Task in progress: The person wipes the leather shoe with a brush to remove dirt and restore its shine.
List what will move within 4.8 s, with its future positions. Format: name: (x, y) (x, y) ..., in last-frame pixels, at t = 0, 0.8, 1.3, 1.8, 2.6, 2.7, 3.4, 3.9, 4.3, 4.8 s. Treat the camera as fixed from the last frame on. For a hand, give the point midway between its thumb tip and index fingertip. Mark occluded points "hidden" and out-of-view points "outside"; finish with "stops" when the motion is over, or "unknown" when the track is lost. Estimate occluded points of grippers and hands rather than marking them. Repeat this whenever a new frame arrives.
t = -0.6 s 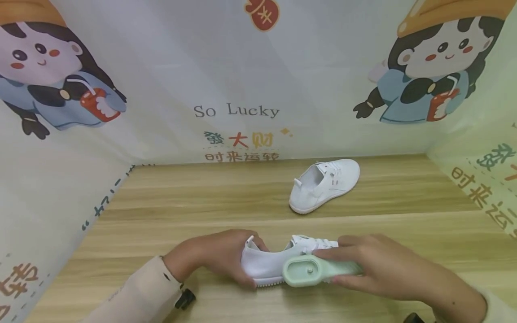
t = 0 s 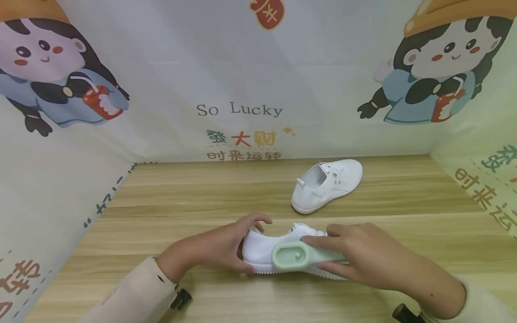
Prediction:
light green shoe brush: (319, 255) (319, 254) (311, 262) (290, 248) (317, 246) (309, 246) (290, 245) (311, 245) (326, 246) (314, 246)
left hand: (257, 239) (260, 258) (258, 259) (255, 253) stops
right hand: (299, 249) (299, 249) (293, 254) (273, 244) (294, 240) (289, 241) (271, 241) (291, 240) (304, 240) (293, 241)

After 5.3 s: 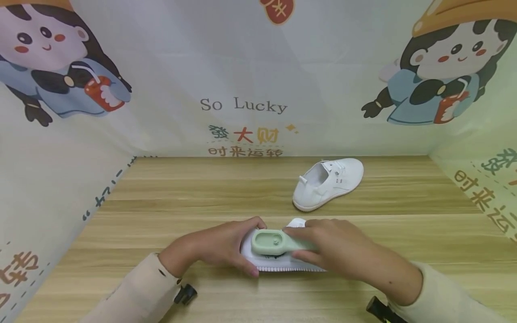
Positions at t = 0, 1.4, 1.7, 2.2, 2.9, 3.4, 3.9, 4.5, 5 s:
light green shoe brush: (299, 242) (330, 242) (316, 240) (321, 241) (351, 243) (346, 244) (317, 244) (321, 244) (340, 242)
right hand: (279, 238) (309, 236) (295, 235) (300, 236) (331, 239) (325, 241) (297, 240) (301, 240) (319, 237)

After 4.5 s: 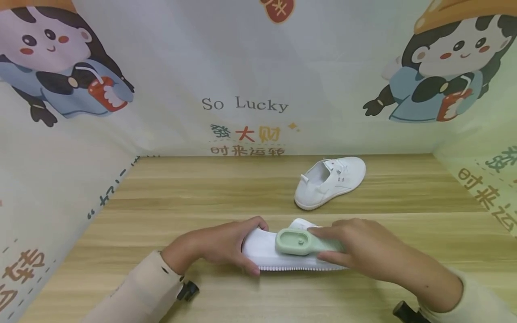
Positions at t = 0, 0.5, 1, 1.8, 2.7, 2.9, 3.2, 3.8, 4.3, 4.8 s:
light green shoe brush: (322, 242) (341, 240) (354, 239) (308, 244) (334, 243) (346, 243) (354, 243) (327, 245) (313, 243) (329, 245)
right hand: (302, 238) (320, 235) (331, 235) (290, 238) (313, 238) (325, 238) (333, 238) (306, 239) (293, 237) (307, 237)

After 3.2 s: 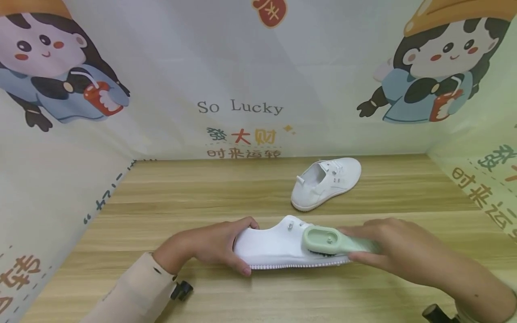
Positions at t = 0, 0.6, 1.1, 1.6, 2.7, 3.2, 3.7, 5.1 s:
light green shoe brush: (350, 243) (323, 245) (309, 244) (325, 245) (319, 248) (304, 245) (313, 245) (305, 246)
right hand: (329, 238) (302, 240) (289, 239) (303, 238) (300, 242) (285, 241) (294, 239) (287, 241)

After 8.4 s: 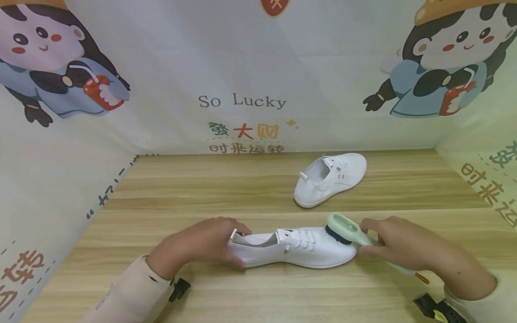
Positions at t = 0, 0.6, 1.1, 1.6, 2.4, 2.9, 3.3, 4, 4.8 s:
light green shoe brush: (368, 240) (366, 245) (375, 251) (374, 248) (376, 249) (366, 249) (370, 247) (365, 251) (372, 254)
right hand: (344, 240) (347, 249) (357, 254) (353, 251) (354, 252) (344, 252) (350, 251) (346, 255) (355, 259)

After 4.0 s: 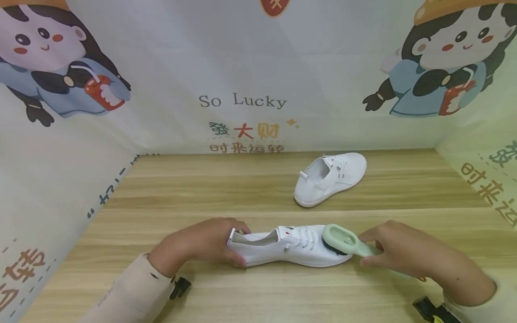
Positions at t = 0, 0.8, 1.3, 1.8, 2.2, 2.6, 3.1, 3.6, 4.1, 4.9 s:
white leather shoe: (292, 247) (292, 247) (293, 247) (292, 247) (293, 247) (293, 247) (292, 247) (292, 247) (293, 247) (294, 235)
light green shoe brush: (365, 249) (372, 253) (374, 246) (366, 250) (369, 246) (372, 253) (367, 244) (368, 249) (369, 243) (369, 234)
left hand: (243, 245) (243, 246) (243, 245) (243, 244) (243, 245) (243, 245) (243, 246) (243, 246) (242, 246) (247, 231)
right hand: (346, 254) (355, 258) (354, 252) (348, 254) (350, 251) (355, 257) (347, 250) (353, 255) (350, 249) (350, 239)

